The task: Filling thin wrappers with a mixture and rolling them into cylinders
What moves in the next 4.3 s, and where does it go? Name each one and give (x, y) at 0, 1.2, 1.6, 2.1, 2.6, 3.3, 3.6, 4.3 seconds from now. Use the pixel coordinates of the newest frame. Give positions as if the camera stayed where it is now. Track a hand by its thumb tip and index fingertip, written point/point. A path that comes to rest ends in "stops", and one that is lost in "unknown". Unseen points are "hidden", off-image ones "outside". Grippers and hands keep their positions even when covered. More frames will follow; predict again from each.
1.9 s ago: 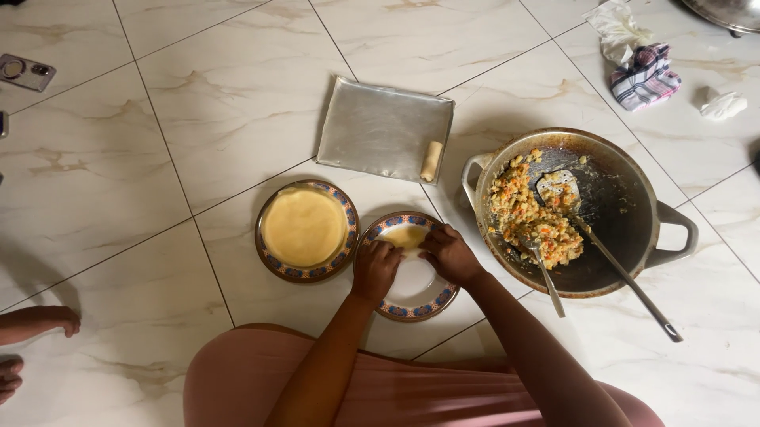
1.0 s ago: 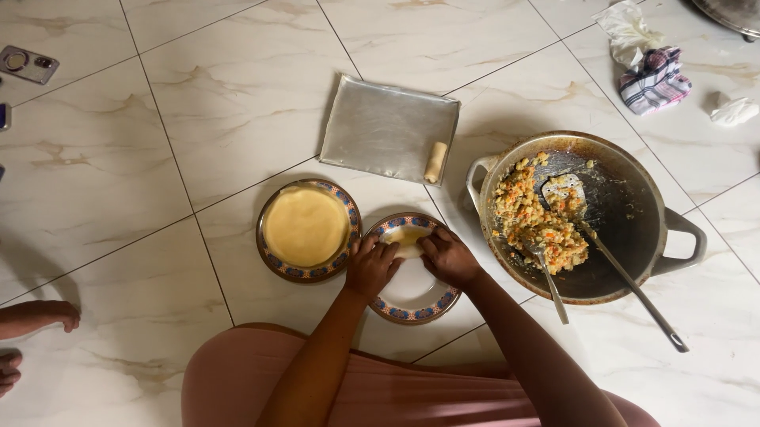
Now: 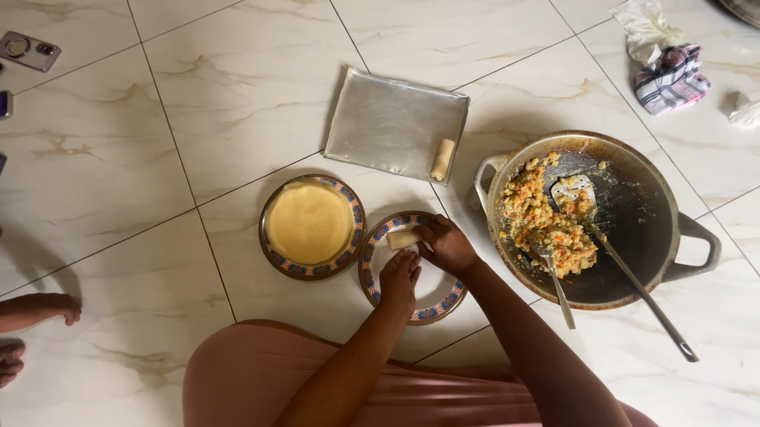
filled spring roll: (404, 238) (410, 226) (412, 187) (429, 154) (430, 160) (431, 153) (423, 154) (423, 154)
left hand: (409, 255)/(404, 251) (411, 226)/(401, 213) (413, 183)/(402, 173) (431, 153)/(427, 149) (430, 161)/(426, 148) (427, 165)/(419, 149) (399, 180)/(394, 167) (271, 237)/(271, 228)
right hand: (418, 242)/(417, 231) (421, 241)/(427, 234) (427, 261)/(425, 250) (436, 285)/(431, 270) (435, 286)/(430, 271) (436, 285)/(431, 269) (437, 283)/(432, 267) (352, 240)/(349, 227)

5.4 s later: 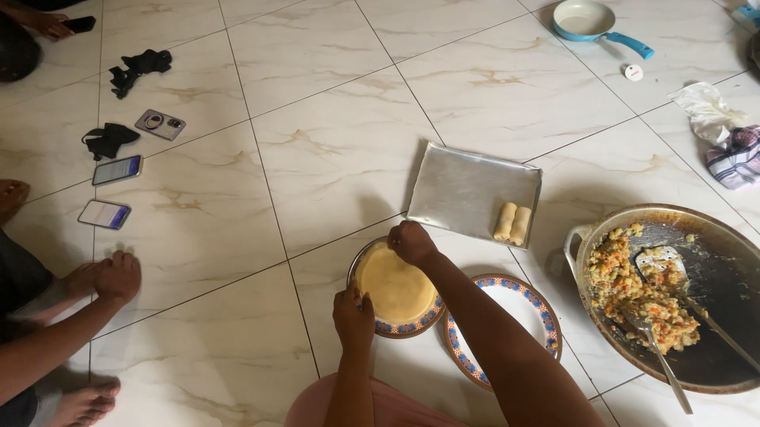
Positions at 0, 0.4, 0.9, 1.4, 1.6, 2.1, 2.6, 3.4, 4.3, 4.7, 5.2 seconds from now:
left hand: (367, 298)/(356, 281) (364, 298)/(356, 284) (366, 297)/(356, 284) (368, 297)/(359, 284) (368, 297)/(360, 284) (369, 297)/(361, 284) (369, 297)/(361, 283) (371, 296)/(362, 283) (371, 295)/(363, 283) (373, 295)/(360, 279) (373, 296)/(370, 292)
right hand: (396, 245)/(392, 247) (396, 251)/(399, 242) (399, 249)/(400, 245) (396, 253)/(395, 249) (392, 254)/(392, 251) (399, 248)/(399, 242) (400, 250)/(400, 249) (401, 255)/(398, 252) (386, 261)/(385, 255) (394, 261)/(391, 255) (405, 264)/(405, 268)

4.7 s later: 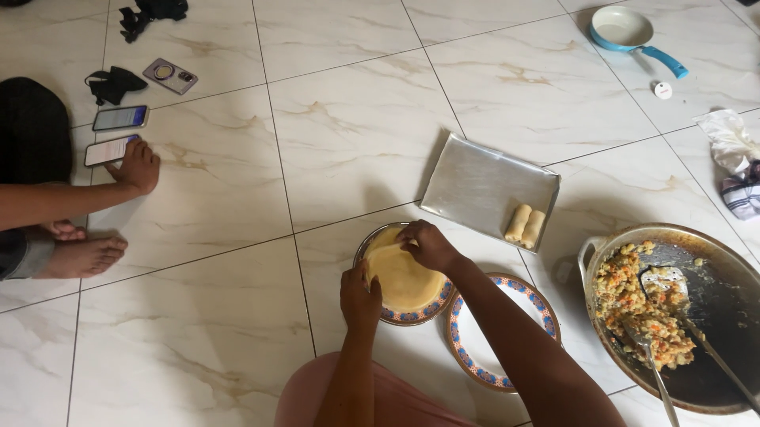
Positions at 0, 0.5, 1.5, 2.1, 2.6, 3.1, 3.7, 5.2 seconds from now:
thin round yellow wrapper: (401, 275) (404, 279) (403, 279) (398, 283) (399, 283) (391, 274) (409, 264) (517, 291)
left hand: (378, 281)/(367, 263) (378, 282)/(375, 277) (380, 275)/(378, 267) (378, 276)/(378, 264) (377, 279)/(376, 262) (394, 283)/(382, 262) (401, 285)/(402, 278) (504, 274)/(503, 269)
right hand: (404, 249)/(402, 243) (415, 254)/(415, 257) (404, 247)/(405, 248) (380, 259)/(383, 258) (382, 257)/(387, 258) (400, 263)/(396, 260) (422, 251)/(414, 247) (547, 277)/(543, 274)

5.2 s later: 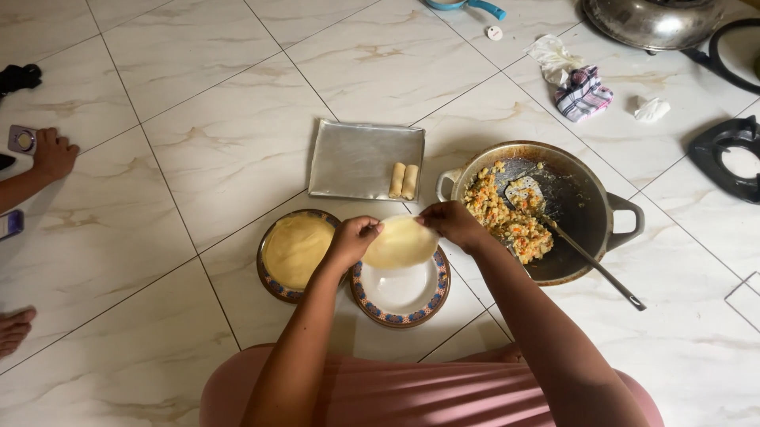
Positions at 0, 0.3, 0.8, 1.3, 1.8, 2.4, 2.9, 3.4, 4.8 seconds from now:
thin round yellow wrapper: (399, 242) (399, 239) (400, 269) (402, 262) (400, 276) (400, 277) (399, 270) stops
metal spoon: (511, 247) (511, 247) (511, 247) (511, 247) (511, 247) (511, 247) (529, 251) (523, 247) (529, 254)
left hand: (379, 230)/(381, 227) (382, 249)/(388, 246) (392, 296)/(393, 298) (386, 282)/(389, 279) (380, 256)/(384, 253) (381, 252)/(382, 250) (427, 278)/(427, 266) (493, 284)/(471, 255) (492, 283)/(467, 252)
right hand: (417, 222)/(417, 221) (429, 249)/(425, 246) (419, 289)/(423, 294) (429, 275)/(426, 271) (416, 248)/(415, 245) (416, 254)/(416, 248) (526, 269)/(532, 261) (524, 261)/(529, 259) (533, 283)/(531, 276)

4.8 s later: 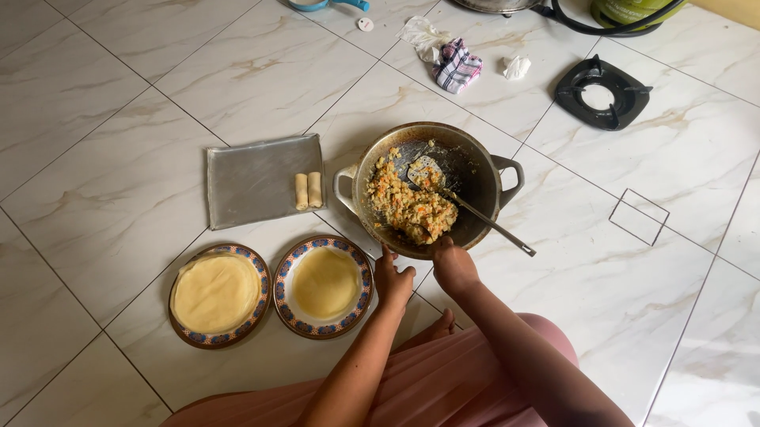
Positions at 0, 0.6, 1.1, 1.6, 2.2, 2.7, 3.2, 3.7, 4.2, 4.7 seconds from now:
metal spoon: (432, 238) (426, 238) (433, 234) (432, 232) (430, 236) (420, 237) (429, 226) (428, 236) (343, 284) (336, 299)
left hand: (412, 272)/(385, 248) (414, 274)/(387, 247) (416, 274)/(390, 249) (418, 272)/(390, 248) (419, 273)/(391, 248) (417, 273)/(389, 247) (416, 275)/(389, 247) (409, 277)/(388, 249) (289, 319)/(280, 294) (288, 323)/(281, 302)
right hand: (447, 262)/(445, 257) (442, 253)/(440, 251) (441, 247)/(437, 244) (441, 245)/(437, 243) (442, 249)/(440, 249) (434, 261)/(431, 257) (439, 240)/(434, 238) (443, 240)/(440, 238) (370, 289)/(366, 287) (360, 304)/(357, 306)

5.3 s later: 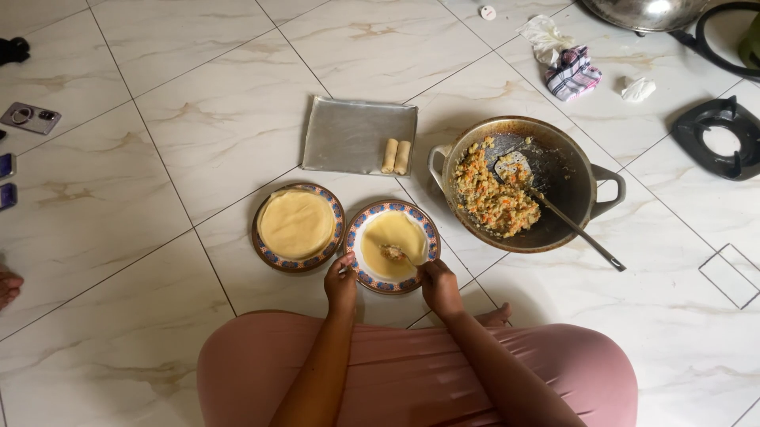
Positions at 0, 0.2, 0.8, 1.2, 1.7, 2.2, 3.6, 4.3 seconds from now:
metal spoon: (406, 259) (409, 255) (505, 223) (514, 225) (514, 227) (509, 224) (428, 246) (412, 254)
right hand: (421, 270)/(420, 274) (423, 272)/(423, 271) (509, 236)/(504, 231) (515, 243)/(511, 241) (513, 246)/(508, 244) (521, 248)/(518, 243) (447, 262)/(443, 255) (431, 267)/(427, 271)

